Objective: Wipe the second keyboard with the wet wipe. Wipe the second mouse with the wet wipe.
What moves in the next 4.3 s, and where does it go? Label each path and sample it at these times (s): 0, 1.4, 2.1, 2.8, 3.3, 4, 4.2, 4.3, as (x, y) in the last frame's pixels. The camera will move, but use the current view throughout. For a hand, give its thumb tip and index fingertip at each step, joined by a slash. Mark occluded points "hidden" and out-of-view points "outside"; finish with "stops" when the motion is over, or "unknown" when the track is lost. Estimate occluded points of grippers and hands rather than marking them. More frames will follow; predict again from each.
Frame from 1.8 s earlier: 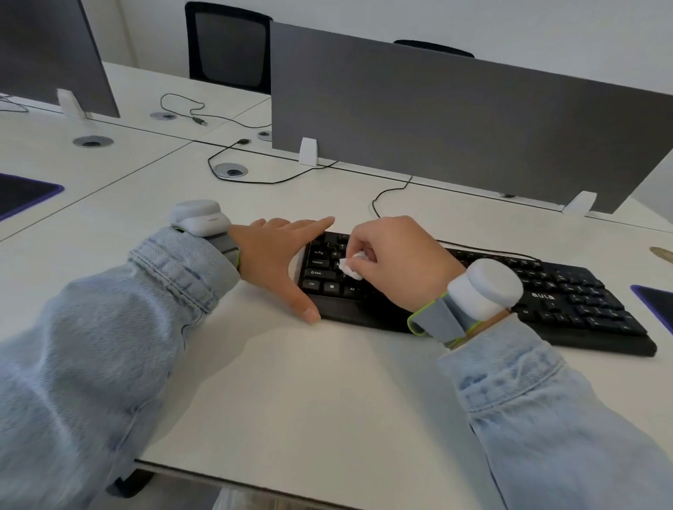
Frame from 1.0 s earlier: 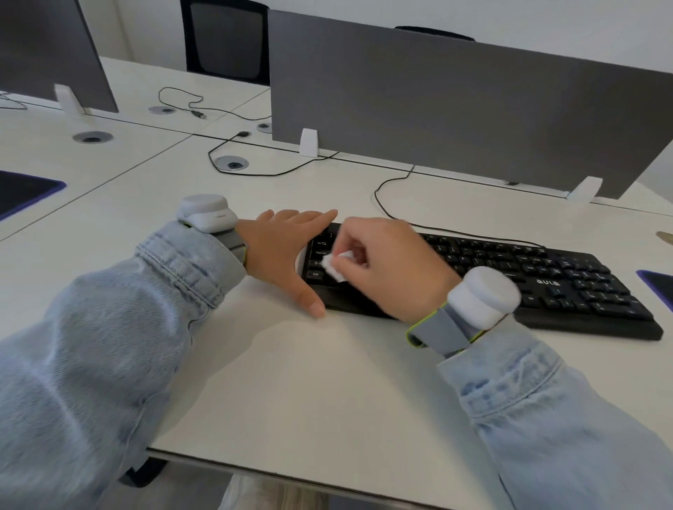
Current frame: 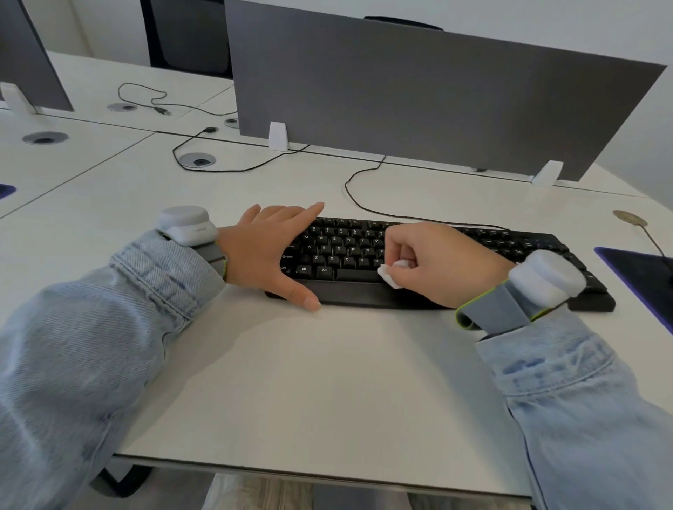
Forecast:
white wet wipe: (392, 273) (448, 271) (343, 288) (399, 291) (551, 297) outside outside outside
left hand: (320, 304)/(321, 202) (325, 224)/(320, 196) (317, 232)/(315, 206) (395, 243)/(364, 210) (497, 310)/(468, 215) (531, 323)/(496, 217) (571, 323)/(529, 219) (635, 329)/(579, 224)
right hand: (388, 267)/(396, 271) (455, 260)/(457, 270) (349, 270)/(354, 270) (411, 273)/(404, 269) (562, 285)/(566, 293) outside outside outside

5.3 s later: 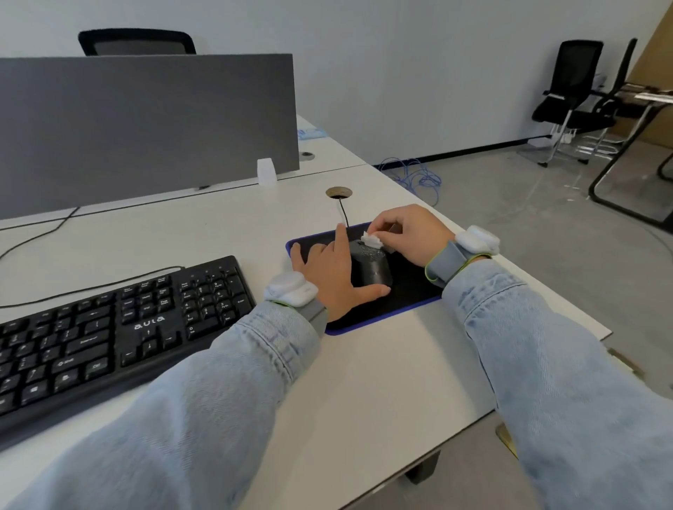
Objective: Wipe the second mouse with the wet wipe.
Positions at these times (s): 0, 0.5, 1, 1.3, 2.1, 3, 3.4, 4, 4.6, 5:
white wet wipe: (371, 241) (375, 231) (367, 238) (346, 239) (370, 269) (381, 271) (358, 292) (389, 262) (379, 247) (388, 265)
black wired mouse: (369, 265) (369, 265) (369, 265) (369, 265) (369, 265) (369, 265) (361, 260) (361, 257) (354, 255) (349, 252)
left hand: (388, 283)/(340, 220) (387, 285)/(338, 219) (385, 284)/(335, 219) (386, 284)/(333, 218) (383, 290)/(350, 248) (349, 285)/(353, 240) (331, 276)/(355, 241) (359, 275)/(368, 237) (349, 271)/(356, 234) (345, 272)/(352, 234)
right hand: (376, 236)/(369, 238) (373, 219)/(371, 222) (365, 230)/(367, 237) (346, 236)/(351, 238) (375, 269)/(377, 273) (387, 267)/(390, 269) (364, 281)/(365, 282) (401, 257)/(394, 261) (389, 240)/(379, 241) (400, 259)/(390, 259)

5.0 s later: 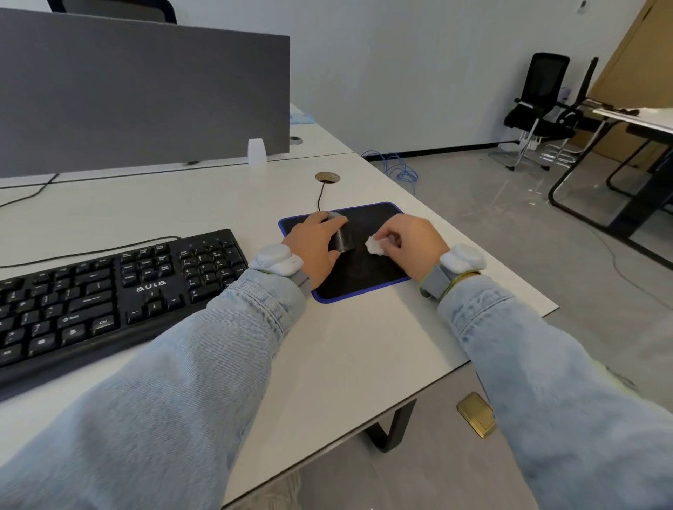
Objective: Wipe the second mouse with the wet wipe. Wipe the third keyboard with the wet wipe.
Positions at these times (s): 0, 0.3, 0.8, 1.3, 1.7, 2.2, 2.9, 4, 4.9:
white wet wipe: (374, 245) (380, 258) (341, 270) (176, 269) outside outside hidden hidden hidden
black wired mouse: (339, 232) (341, 234) (339, 240) (336, 248) (336, 248) (336, 248) hidden hidden hidden
left hand: (335, 250)/(343, 215) (323, 247)/(345, 218) (312, 251)/(341, 225) (200, 294)/(213, 260) outside outside unknown
right hand: (386, 239)/(377, 239) (394, 248)/(383, 249) (353, 259)/(348, 261) (260, 263)/(259, 268) outside outside unknown

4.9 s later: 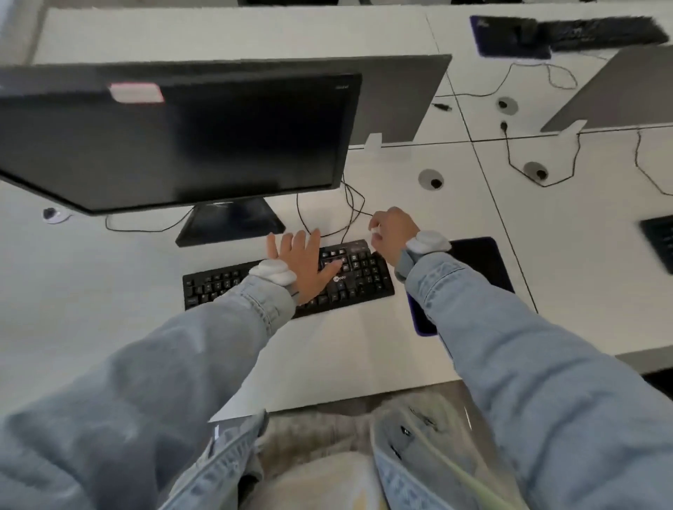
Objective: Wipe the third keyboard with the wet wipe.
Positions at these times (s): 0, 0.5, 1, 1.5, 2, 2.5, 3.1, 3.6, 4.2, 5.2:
white wet wipe: (374, 230) (372, 241) (375, 234) (369, 232) (354, 247) (341, 252) (355, 247) (353, 244) (341, 252) (329, 259)
left hand: (337, 260)/(315, 231) (308, 298)/(282, 253) (338, 318)/(336, 250) (329, 316)/(324, 250) (317, 315)/(307, 250) (335, 314)/(320, 246) stops
right hand: (378, 230)/(373, 229) (372, 241)/(370, 233) (375, 233)/(374, 232) (368, 231)/(366, 233) (355, 245)/(350, 241) (340, 250)/(338, 248) (354, 244)/(349, 245) (348, 244)/(345, 242) (339, 249)/(337, 249) (328, 255)/(328, 256)

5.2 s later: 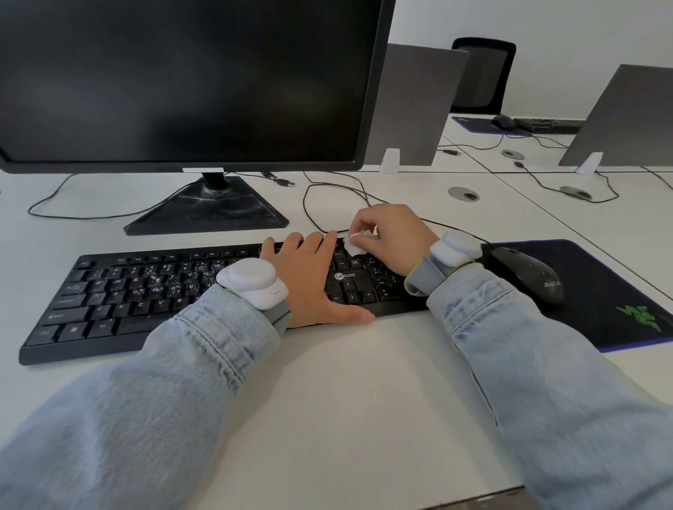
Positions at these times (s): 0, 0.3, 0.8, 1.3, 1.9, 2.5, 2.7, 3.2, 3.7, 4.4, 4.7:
white wet wipe: (355, 244) (392, 240) (372, 239) (355, 243) (355, 245) (364, 250) (357, 247) hidden hidden (374, 242) (391, 240)
right hand: (353, 236)/(353, 239) (392, 233)/(393, 237) (371, 234)/(375, 237) (354, 234)/(354, 239) (354, 236)/(352, 241) (361, 238)/(359, 244) (360, 241)/(356, 249) (371, 258)/(366, 265) (384, 288)/(380, 297) (378, 231)/(379, 234) (387, 236)/(394, 238)

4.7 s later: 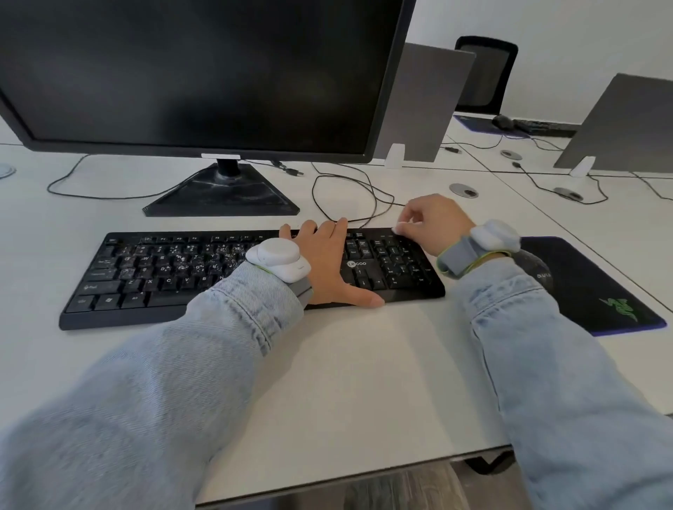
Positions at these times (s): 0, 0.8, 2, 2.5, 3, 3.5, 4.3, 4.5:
white wet wipe: (397, 230) (408, 232) (377, 245) (395, 250) (409, 236) (426, 259) (422, 253) (417, 245)
right hand: (394, 227)/(400, 229) (428, 218)/(420, 227) (373, 243)/(381, 245) (388, 242)/(393, 245) (409, 232)/(411, 237) (420, 256)/(427, 258) (418, 255)/(424, 249) (416, 247)/(422, 242)

